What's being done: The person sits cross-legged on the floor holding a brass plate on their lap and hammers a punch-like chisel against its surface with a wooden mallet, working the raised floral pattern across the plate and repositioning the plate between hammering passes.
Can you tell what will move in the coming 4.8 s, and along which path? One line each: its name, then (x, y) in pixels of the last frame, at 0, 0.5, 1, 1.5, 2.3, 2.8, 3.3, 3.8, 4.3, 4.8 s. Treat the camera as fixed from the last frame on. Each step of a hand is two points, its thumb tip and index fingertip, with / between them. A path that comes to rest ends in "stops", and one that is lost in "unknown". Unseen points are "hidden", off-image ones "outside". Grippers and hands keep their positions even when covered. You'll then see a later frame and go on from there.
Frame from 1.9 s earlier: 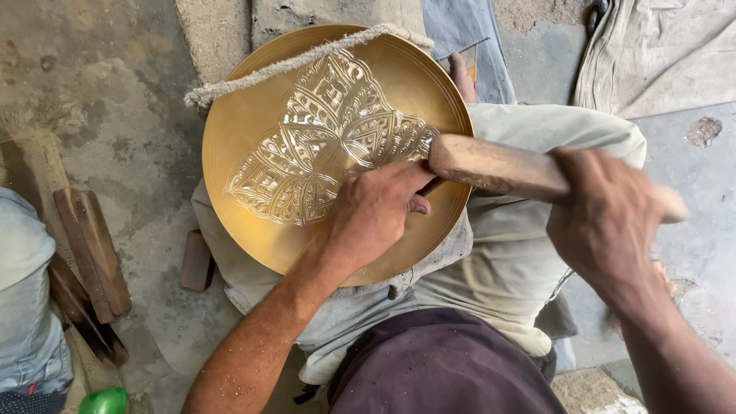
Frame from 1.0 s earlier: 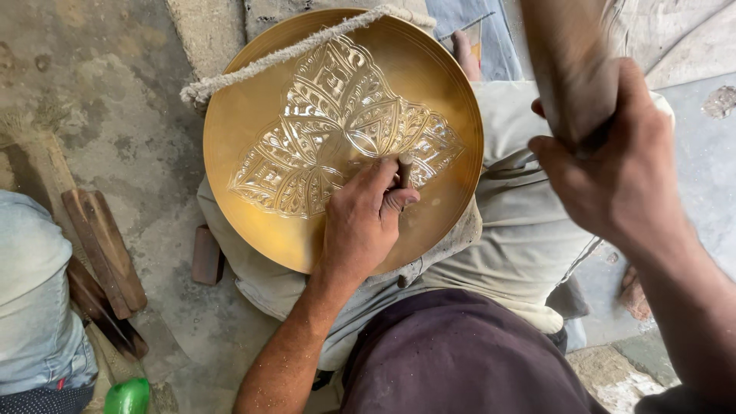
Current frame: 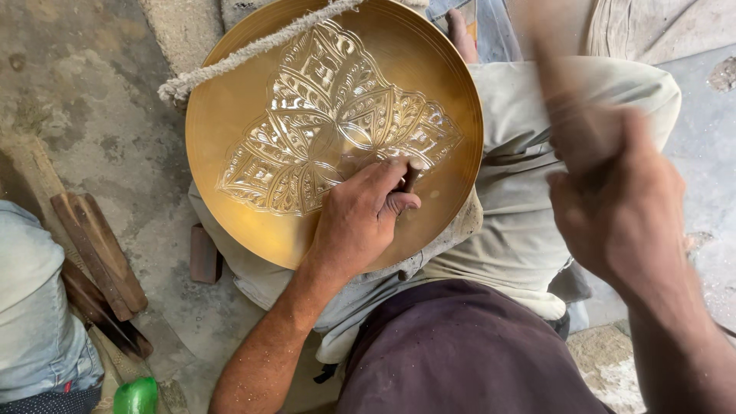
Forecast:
wooden mallet stick: (581, 115) (550, 213) (572, 101) (605, 93) (543, 168) (556, 193) (615, 222) (608, 211) (595, 120) (536, 200)
small punch chisel: (411, 178) (438, 195) (404, 180) (406, 180) (412, 193) (431, 203) (443, 225) (371, 184) (397, 186) (409, 200)
left hand: (420, 195)/(411, 166) (432, 211)/(447, 181) (419, 196)/(403, 176) (424, 203)/(401, 178) (427, 212)/(411, 184) (430, 227)/(433, 192) (427, 239)/(443, 218) (399, 209)/(387, 182) (415, 211)/(390, 176) (415, 223)/(407, 188)
right hand: (561, 166)/(581, 127) (553, 221)/(569, 200) (572, 151)/(570, 109) (565, 148)/(587, 95) (590, 175)/(582, 134) (576, 223)/(589, 185) (550, 255)/(575, 234) (569, 238)/(606, 203) (557, 177)/(595, 132) (576, 220)/(582, 177)

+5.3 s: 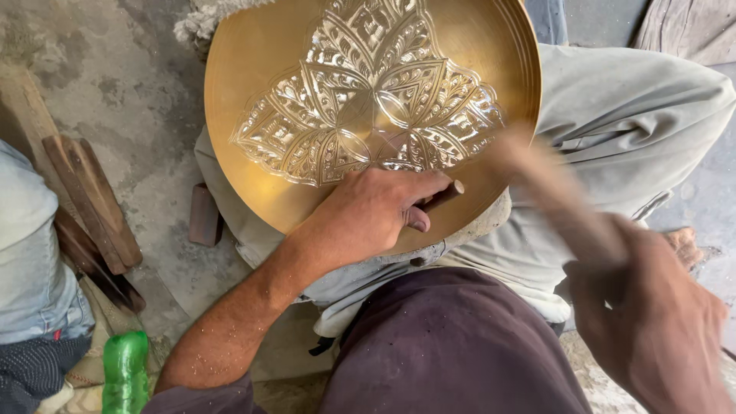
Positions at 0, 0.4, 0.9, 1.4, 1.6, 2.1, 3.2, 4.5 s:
wooden mallet stick: (577, 221) (544, 233) (547, 225) (535, 206) (612, 138) (580, 9) (464, 64) (452, 50)
small punch chisel: (439, 198) (445, 193) (436, 189) (388, 166) (274, 167) (311, 151) (334, 142) (338, 160)
left hand: (431, 217)/(449, 184) (434, 218)/(449, 187) (424, 217)/(435, 183) (399, 186)/(380, 170) (306, 163)/(278, 165) (336, 147)/(306, 147) (353, 149)/(324, 133) (359, 169)/(329, 156)
right hand: (563, 276)/(612, 231) (564, 278)/(590, 239) (568, 268)/(598, 230) (557, 241)/(566, 189) (592, 193)/(634, 131) (591, 86)/(607, 2) (518, 47)/(472, 6) (507, 52)/outside

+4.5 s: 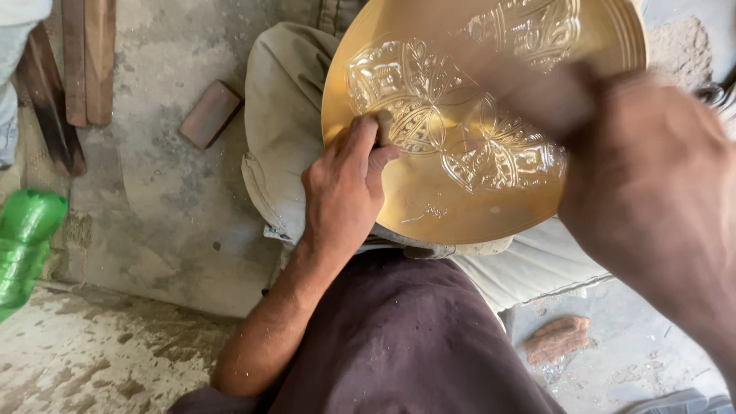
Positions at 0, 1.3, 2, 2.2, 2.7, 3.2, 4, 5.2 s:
wooden mallet stick: (546, 98) (542, 121) (532, 104) (536, 103) (489, 105) (464, 133) (509, 144) (485, 124)
small punch chisel: (384, 131) (392, 146) (384, 145) (380, 149) (374, 165) (368, 178) (397, 172) (397, 182)
left hand: (396, 149)/(379, 123) (402, 163)/(387, 140) (398, 166)/(379, 147) (397, 167)/(375, 154) (393, 175)/(370, 167) (394, 185)/(371, 189) (414, 184)/(390, 174) (422, 198)/(396, 201)
right hand: (586, 124)/(628, 55) (597, 144)/(604, 89) (575, 156)/(584, 97) (580, 153)/(566, 94) (553, 144)/(561, 88) (543, 130)/(533, 76) (583, 148)/(561, 110) (581, 121)/(573, 74)

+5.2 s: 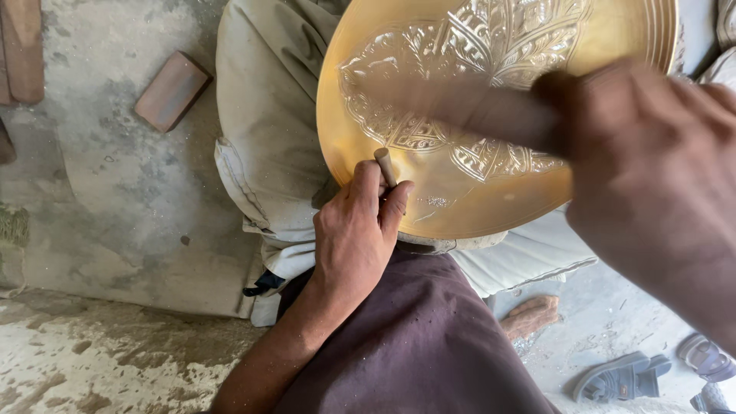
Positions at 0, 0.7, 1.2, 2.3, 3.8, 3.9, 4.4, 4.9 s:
engraved brass plate: (492, 78) (492, 78) (492, 78) (473, 79) (444, 80) (450, 84) (433, 80) (448, 85)
wooden mallet stick: (523, 118) (552, 111) (639, 235) (444, 265) stops
small punch chisel: (388, 170) (401, 179) (229, 140) (306, 67) (473, 86) (370, 5) outside (497, 86)
white knotted rope: hidden hidden hidden hidden (526, 61) outside outside (536, 89)
left hand: (414, 188)/(387, 190) (421, 196)/(394, 193) (261, 141)/(237, 138) (349, 39)/(346, 53) (476, 108)/(481, 39) (408, 18)/outside (305, 12)/outside (499, 94)/(512, 80)
right hand: (588, 112)/(586, 61) (599, 115)/(575, 78) (579, 234)/(621, 220) (601, 103)/(574, 102) (567, 98)/(551, 120) (567, 111)/(548, 118) (545, 109)/(527, 127) (586, 39)/(575, 33)

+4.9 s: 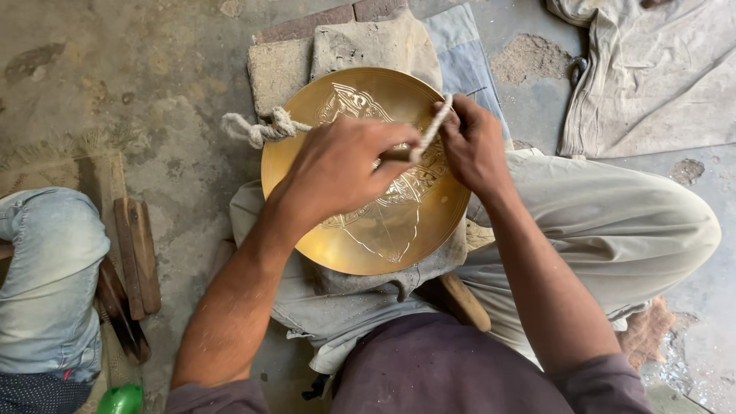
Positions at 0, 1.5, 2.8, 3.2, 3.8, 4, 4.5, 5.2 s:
engraved brass plate: (367, 171) (388, 177) (381, 165) (381, 165) (377, 175) (375, 169) (371, 162) (371, 162)
wooden mallet stick: (465, 301) (465, 301) (465, 301) (465, 301) (465, 301) (465, 301) (465, 284) (602, 205)
small punch chisel: (398, 154) (227, 73) hidden (303, 104) (267, 159) (264, 163) (276, 250) (450, 188)
white knotted rope: (423, 140) hidden hidden (377, 101) (362, 122) (362, 124) (355, 118) (355, 118)
left hand: (401, 158)/(406, 145) (260, 62)/(263, 73) unknown
right hand: (437, 97)/(435, 97) (484, 149)/(492, 159) (426, 88)/(433, 79) (452, 104)/(456, 76) (443, 101)/(457, 85) (459, 120)/(473, 80) (461, 284)/(459, 256) (601, 259)/(647, 226)

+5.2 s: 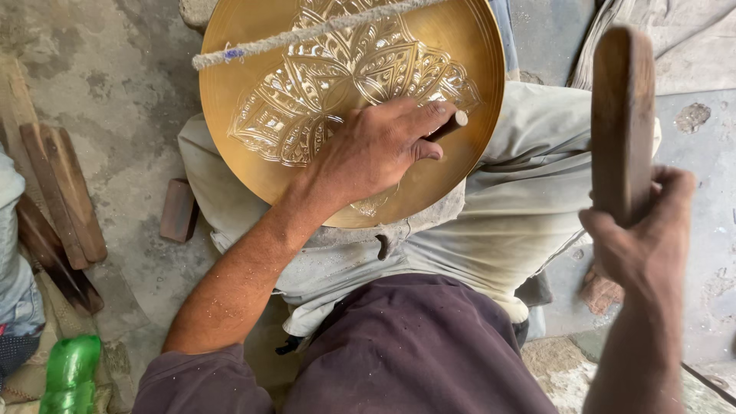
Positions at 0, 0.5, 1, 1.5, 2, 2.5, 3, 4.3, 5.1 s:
wooden mallet stick: (622, 155) (581, 114) (617, 92) (643, 59) (643, 55) (573, 106) (562, 169) (564, 92) (576, 149)
small punch chisel: (446, 127) (431, 132) (420, 130) (416, 139) (413, 147) (417, 142) (424, 157) (405, 155) (429, 170)
left hand: (444, 157)/(452, 112) (433, 156)/(436, 121) (429, 156)/(420, 121) (429, 160)/(419, 129) (424, 165)/(417, 134) (424, 166)/(417, 132) (429, 177)/(430, 148) (416, 172)/(402, 153) (428, 186)/(436, 159)
right hand: (594, 211)/(648, 177) (579, 136)/(591, 107) (602, 124)/(623, 83) (591, 127)/(632, 73) (600, 114)/(635, 82) (602, 141)/(607, 100) (582, 184)/(578, 161) (567, 129)/(582, 84) (560, 195)/(584, 152)

